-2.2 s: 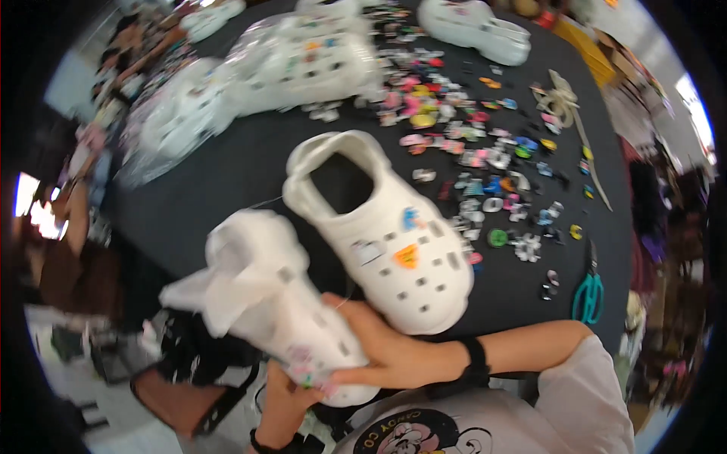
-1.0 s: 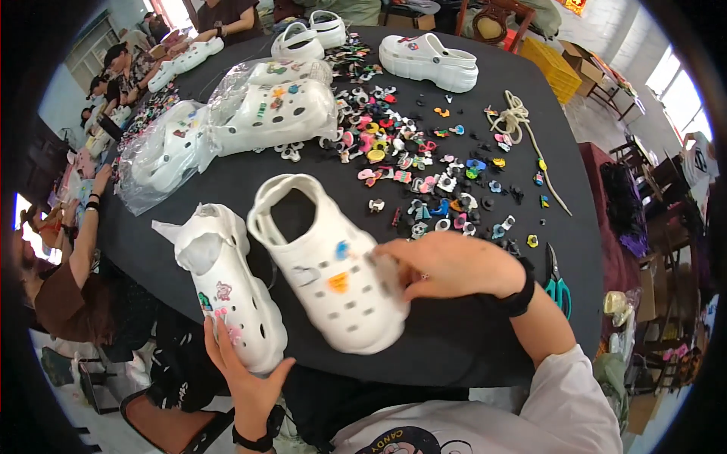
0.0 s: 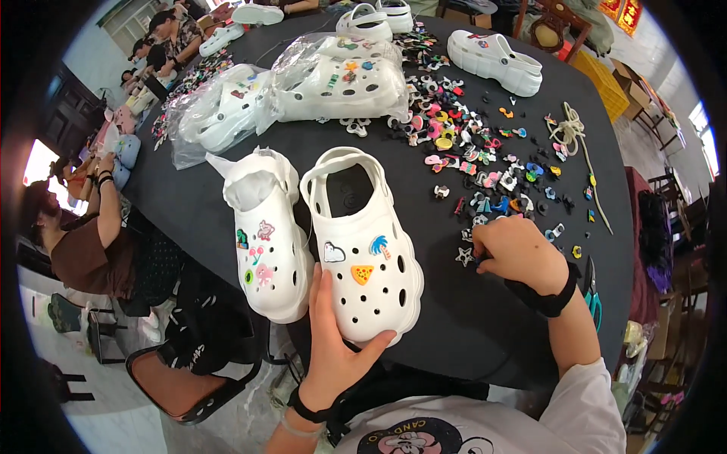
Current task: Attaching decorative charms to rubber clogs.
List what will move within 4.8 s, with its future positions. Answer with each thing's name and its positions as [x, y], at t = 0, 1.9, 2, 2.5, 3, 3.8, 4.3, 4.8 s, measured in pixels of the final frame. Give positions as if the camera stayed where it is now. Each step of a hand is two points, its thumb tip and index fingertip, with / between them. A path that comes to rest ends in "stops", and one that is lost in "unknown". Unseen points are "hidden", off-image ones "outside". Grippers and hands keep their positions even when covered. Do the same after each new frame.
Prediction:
white clog with cloud, pizza and palm charms: [361, 247] [365, 260] [364, 267] [324, 282] [321, 282] [320, 283] [330, 281] [337, 281]
small pink and blue charm: hidden [377, 323] [374, 332] [359, 370] [363, 370] [356, 365] stops
left hand: [386, 333]/[326, 275] [370, 316]/[336, 270] [368, 322]/[336, 276] [349, 385]/[303, 325] [355, 387]/[302, 335] [363, 388]/[296, 338] [360, 381]/[306, 336] [355, 383]/[294, 325]
right hand: [485, 258]/[485, 251] [396, 309]/[413, 255] [395, 315]/[414, 261] [386, 363]/[388, 292] [381, 377]/[380, 289] [388, 372]/[378, 292] [382, 358]/[379, 275] [382, 362]/[382, 270]

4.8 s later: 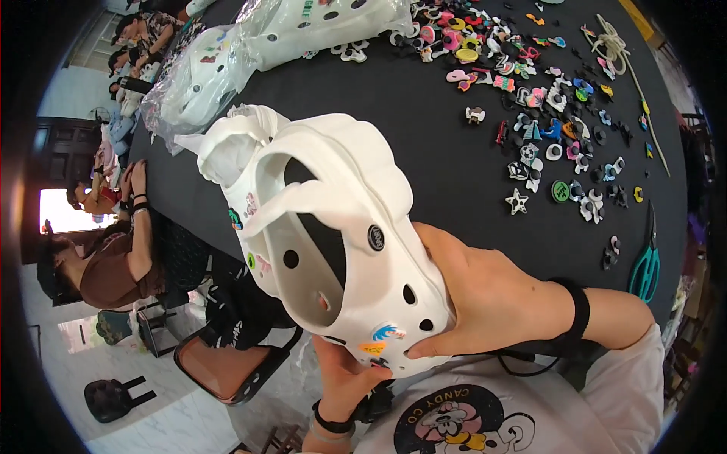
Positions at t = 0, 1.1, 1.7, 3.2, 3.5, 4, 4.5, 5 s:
white clog with cloud, pizza and palm charms: [354, 250] [345, 249] [381, 252] [413, 269] [428, 270] [442, 264] stops
small pink and blue charm: [378, 362] hidden [389, 334] [402, 344] [388, 356] [384, 353] [390, 354] [391, 347]
left hand: [389, 369]/[319, 300] [376, 345]/[310, 304] [392, 344]/[340, 273] [408, 357]/[375, 267] [397, 367]/[376, 273] [393, 369]/[369, 280] [398, 367]/[377, 283] [401, 359]/[379, 281]
right hand: [419, 347]/[411, 230] [418, 335]/[406, 223] [457, 334]/[427, 283] [422, 338]/[423, 315] [442, 317]/[427, 314] [453, 323]/[447, 316] [432, 335]/[415, 327] [417, 334]/[410, 338]

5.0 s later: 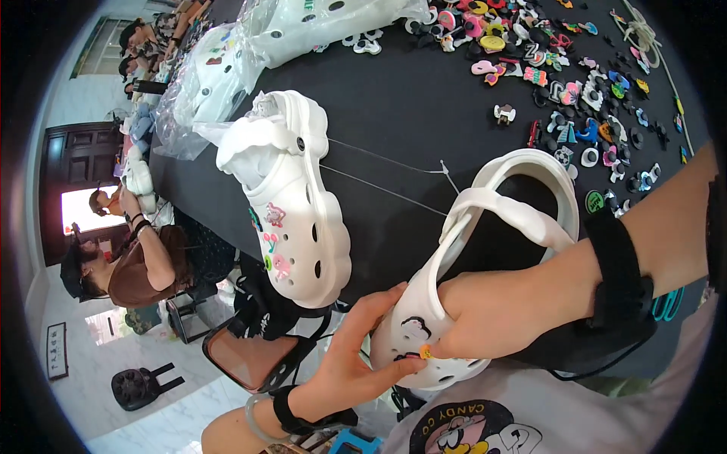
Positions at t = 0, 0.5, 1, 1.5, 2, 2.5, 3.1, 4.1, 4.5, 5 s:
white clog with cloud, pizza and palm charms: [460, 276] [463, 284] [459, 277] [462, 279] [455, 281] [461, 280] [462, 297] [478, 290] [491, 289] [476, 288]
small pink and blue charm: [409, 358] [408, 378] [413, 360] [409, 367] [405, 362] [409, 354] [415, 357] [424, 348] [427, 346] [420, 343]
left hand: [419, 368]/[400, 292] [407, 390]/[404, 291] [422, 370]/[403, 289] [414, 373]/[400, 285] [422, 373]/[407, 287] [420, 362]/[407, 289] [430, 369]/[406, 278] [432, 375]/[402, 338] [436, 375]/[408, 336] [427, 368]/[399, 333]
right hand: [434, 351]/[428, 352] [436, 348]/[445, 342] [424, 344]/[417, 336] [436, 343]/[430, 340] [455, 338]/[447, 335] [434, 353]/[412, 333] [462, 340]/[475, 308] [450, 384]/[441, 351] [441, 387]/[443, 356] [434, 394]/[439, 363]

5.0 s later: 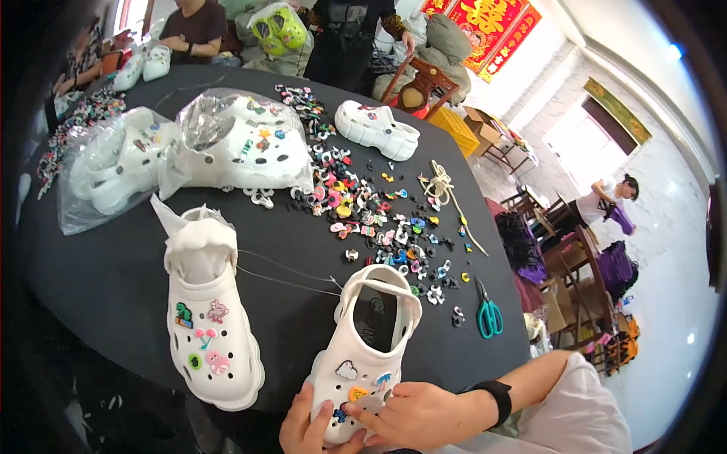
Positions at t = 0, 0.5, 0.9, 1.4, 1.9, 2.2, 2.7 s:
white clog with cloud, pizza and palm charms: [366, 354] [356, 359] [336, 358] [323, 362] [318, 367] [296, 377] [303, 372]
small pink and blue charm: [342, 413] [337, 424] [323, 431] [311, 436] hidden hidden hidden
left hand: [359, 430]/[326, 406] [342, 426]/[333, 419] [327, 430]/[319, 422] [317, 432]/[295, 418] [323, 438]/[295, 402] [307, 443]/[279, 408] [312, 430]/[277, 383]
right hand: [379, 441]/[366, 420] [401, 399]/[393, 402] [392, 411]/[389, 405] [393, 414]/[390, 409] [395, 422]/[393, 414] stops

